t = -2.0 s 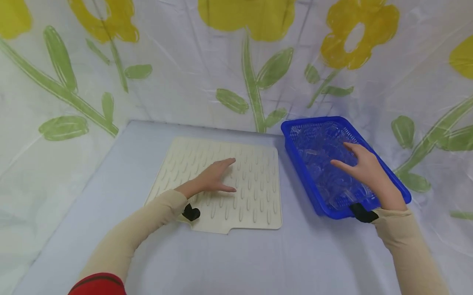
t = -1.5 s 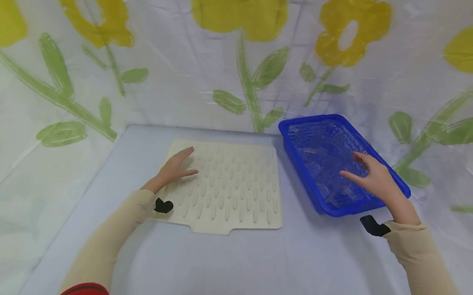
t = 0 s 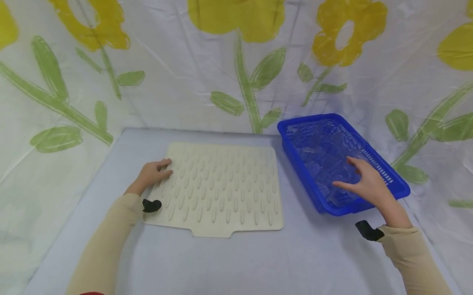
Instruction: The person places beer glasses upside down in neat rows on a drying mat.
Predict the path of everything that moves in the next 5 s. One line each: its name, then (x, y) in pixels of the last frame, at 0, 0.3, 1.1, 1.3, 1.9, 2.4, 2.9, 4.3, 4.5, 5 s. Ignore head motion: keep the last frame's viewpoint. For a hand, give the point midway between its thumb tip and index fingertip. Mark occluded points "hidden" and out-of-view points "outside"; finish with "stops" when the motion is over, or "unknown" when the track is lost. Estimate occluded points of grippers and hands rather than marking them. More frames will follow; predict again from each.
clear beer glass with handle: (334, 175) (334, 175) (334, 175) (335, 176) (336, 177) (340, 174) (338, 171) (330, 156) (328, 156) (311, 156)
right hand: (339, 170) (338, 170) (334, 171) (333, 173) (336, 172) (342, 168) (341, 164) (339, 147) (339, 146) (326, 143)

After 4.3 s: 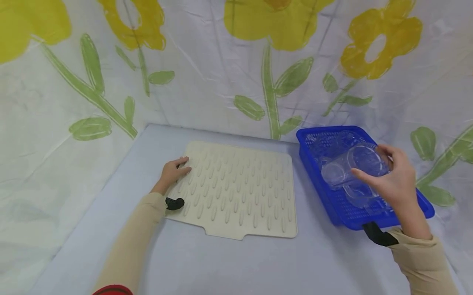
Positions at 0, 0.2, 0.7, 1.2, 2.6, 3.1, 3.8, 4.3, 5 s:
clear beer glass with handle: (353, 167) (350, 167) (333, 165) (315, 166) (283, 172) (276, 170) (271, 167) (265, 167) (262, 169)
right hand: (363, 158) (363, 157) (350, 154) (335, 157) (303, 166) (296, 165) (292, 163) (287, 162) (282, 164)

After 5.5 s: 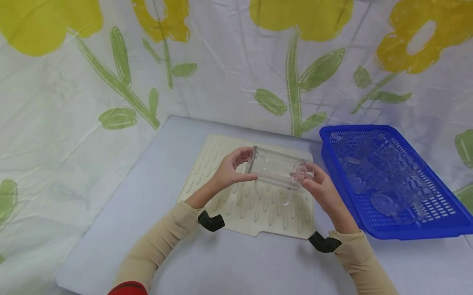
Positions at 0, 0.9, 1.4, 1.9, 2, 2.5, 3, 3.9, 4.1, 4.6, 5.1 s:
clear beer glass with handle: (278, 168) (276, 171) (273, 172) (264, 169) (262, 165) (238, 145) (223, 136) (218, 136) stops
left hand: (252, 163) (262, 156) (269, 159) (262, 154) (258, 152) (236, 132) (221, 123) (214, 120) (215, 122) stops
right hand: (297, 172) (282, 188) (274, 193) (273, 187) (276, 185) (290, 193) (302, 201) (303, 204) (303, 204) (303, 204) (295, 206)

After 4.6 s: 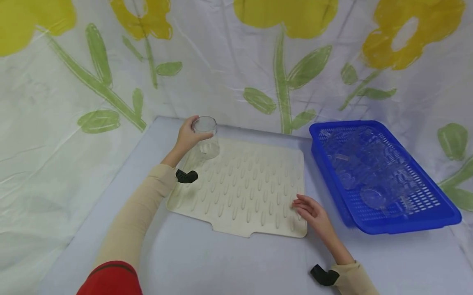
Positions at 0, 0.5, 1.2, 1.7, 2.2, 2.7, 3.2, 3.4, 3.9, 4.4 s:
right hand: (294, 203) (287, 205) (308, 193) (352, 173) (395, 162) (424, 162) (426, 169) (420, 173) (406, 177) (404, 177)

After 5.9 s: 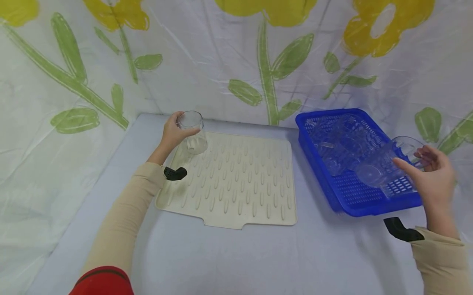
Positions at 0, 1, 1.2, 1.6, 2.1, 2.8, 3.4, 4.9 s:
clear beer glass with handle: (389, 162) (374, 153) (365, 157) (347, 159) (327, 159) (293, 165) (289, 164) (279, 163)
left hand: (188, 121) (188, 121) (187, 121) (188, 121) (186, 121) (185, 122) (182, 125) (264, 181)
right hand: (407, 154) (397, 143) (386, 146) (364, 148) (341, 147) (302, 149) (296, 150) (294, 150)

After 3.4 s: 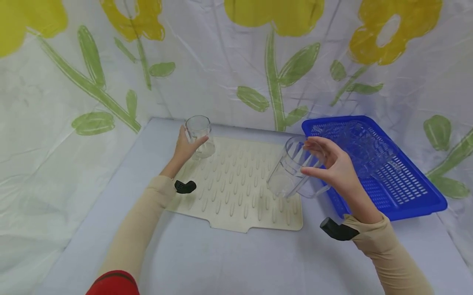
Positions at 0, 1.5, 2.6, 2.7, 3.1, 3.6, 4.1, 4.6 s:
clear beer glass with handle: (293, 167) (284, 167) (271, 163) (271, 163) (269, 164) (264, 168) (265, 171) (262, 164)
left hand: (191, 129) (269, 183) (242, 158) (241, 157) (246, 152) (256, 154) (263, 159) (262, 153)
right hand: (301, 153) (298, 153) (294, 165) (293, 166) (288, 175) (271, 186) (263, 193) (269, 183)

